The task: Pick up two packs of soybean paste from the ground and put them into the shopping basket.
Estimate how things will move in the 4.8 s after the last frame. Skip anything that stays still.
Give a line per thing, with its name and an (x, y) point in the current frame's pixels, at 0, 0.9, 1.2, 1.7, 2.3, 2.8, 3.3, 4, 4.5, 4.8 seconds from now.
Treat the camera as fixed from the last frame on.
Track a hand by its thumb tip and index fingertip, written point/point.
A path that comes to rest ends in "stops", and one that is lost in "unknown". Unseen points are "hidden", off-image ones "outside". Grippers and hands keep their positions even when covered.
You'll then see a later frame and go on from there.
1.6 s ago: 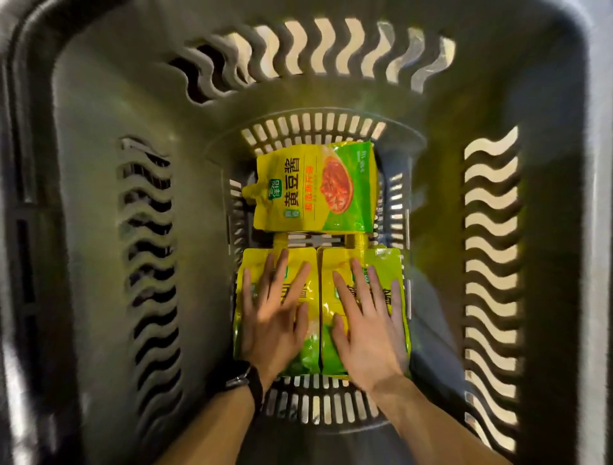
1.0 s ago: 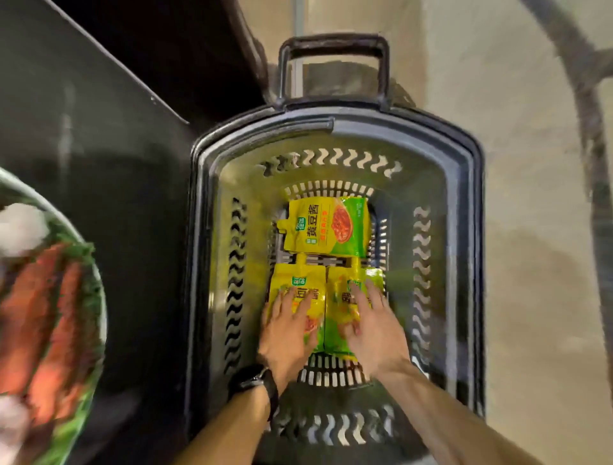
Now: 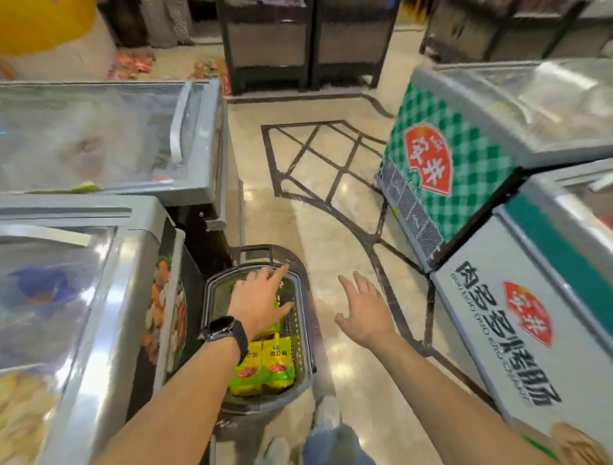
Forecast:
left hand: (294, 301)/(287, 261) outside outside unknown
right hand: (336, 311)/(342, 273) outside outside unknown

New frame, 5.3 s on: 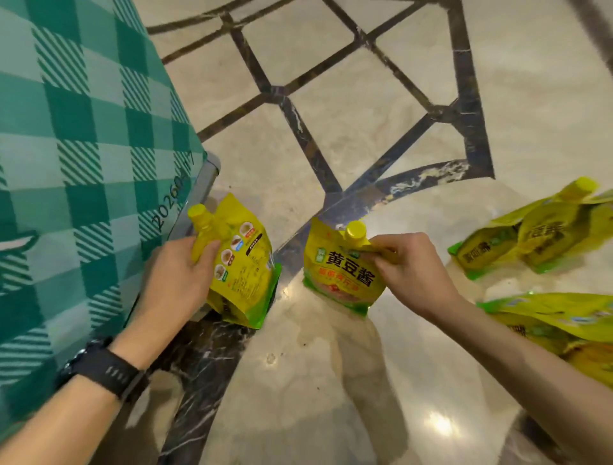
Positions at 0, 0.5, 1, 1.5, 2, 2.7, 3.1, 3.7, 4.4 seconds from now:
yellow-green soybean paste pouch: (239, 264) (240, 272) (281, 281) (272, 293) (270, 307) (275, 325) (274, 330) (282, 326) (283, 330)
yellow-green soybean paste pouch: (343, 267) (346, 276) (360, 278) (369, 293) (372, 299) (370, 293) (361, 329) (363, 331) (365, 338)
left hand: (219, 241)/(210, 270) (220, 274)/(233, 257) (288, 269)/(274, 263) (250, 282)/(254, 280) (263, 338)/(262, 291) (273, 336)/(269, 316) (281, 343)/(269, 324) (289, 356)/(262, 316) (285, 349)/(269, 323)
right hand: (369, 256)/(354, 255) (364, 265)/(349, 262) (378, 267)/(368, 269) (381, 283)/(374, 277) (375, 326)/(371, 281) (378, 307)/(370, 277) (367, 324)/(371, 301) (360, 348)/(366, 318) (363, 356)/(359, 328)

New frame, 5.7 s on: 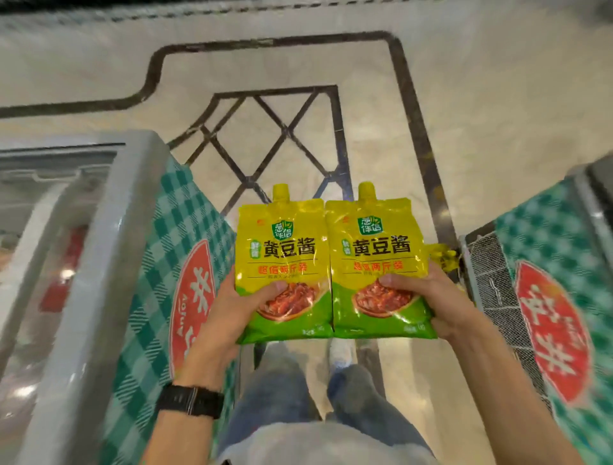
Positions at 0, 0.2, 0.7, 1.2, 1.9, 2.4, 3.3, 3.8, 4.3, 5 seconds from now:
yellow-green soybean paste pouch: (284, 268) (302, 257) (390, 313) outside hidden hidden hidden hidden hidden outside
yellow-green soybean paste pouch: (378, 268) (407, 274) (496, 402) outside hidden hidden hidden hidden hidden outside
left hand: (286, 289)/(270, 264) (310, 280)/(286, 248) (402, 367)/(387, 291) outside unknown
right hand: (387, 296)/(374, 259) (408, 307)/(403, 262) (489, 442)/(517, 393) outside unknown

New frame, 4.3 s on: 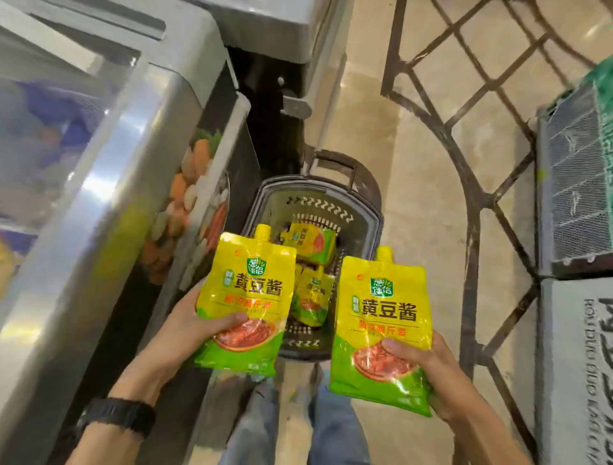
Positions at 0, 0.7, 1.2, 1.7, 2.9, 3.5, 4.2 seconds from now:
yellow-green soybean paste pouch: (246, 302) (280, 289) stops
yellow-green soybean paste pouch: (383, 331) (308, 243) stops
left hand: (253, 325)/(238, 287) (284, 292)/(262, 275) (284, 285)/(283, 271) (289, 284)/(289, 270) (287, 286)/(286, 271) (290, 286)/(285, 271) (294, 267)/(283, 244)
right hand: (387, 363)/(380, 320) (310, 248)/(306, 235) (312, 240)/(304, 217) (304, 244)/(298, 228) (303, 241)/(299, 227) (307, 240)/(301, 224) (349, 267)/(356, 234)

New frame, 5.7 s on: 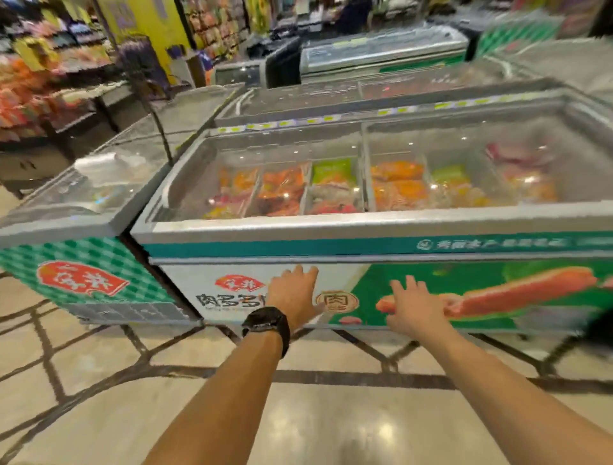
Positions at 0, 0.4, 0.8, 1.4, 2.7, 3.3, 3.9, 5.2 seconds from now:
left hand: (327, 304)/(316, 270) (480, 274)/(479, 245) outside outside outside outside outside outside
right hand: (384, 315)/(393, 279) (554, 322)/(584, 300) outside outside unknown

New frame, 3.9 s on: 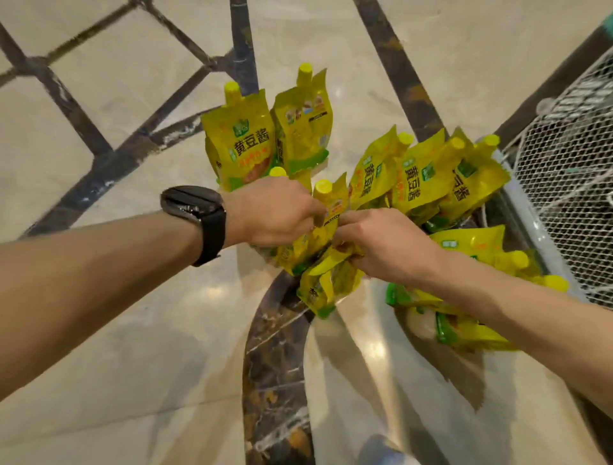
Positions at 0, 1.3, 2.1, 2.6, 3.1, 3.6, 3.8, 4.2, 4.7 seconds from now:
yellow-green soybean paste pouch: (312, 233) (274, 330) (209, 312) (218, 312) (229, 309) (227, 330) stops
yellow-green soybean paste pouch: (331, 276) (348, 282) (332, 288) (320, 288) (330, 288) (322, 285) (318, 283) (319, 300) (317, 319)
left hand: (313, 217)/(326, 216) (279, 290)/(281, 299) (223, 294)/(227, 269) (219, 298)/(223, 287) (224, 334)/(220, 289) (223, 314)/(228, 302) (229, 339)/(222, 315) (234, 340)/(217, 313) (231, 345)/(216, 314)
right hand: (356, 256)/(342, 247) (392, 218)/(377, 200) (345, 260)/(330, 258) (335, 265)/(328, 261) (332, 297)/(325, 268) (320, 289)/(318, 261) (320, 279)/(314, 251) (327, 314)/(324, 290) (318, 333)/(316, 311)

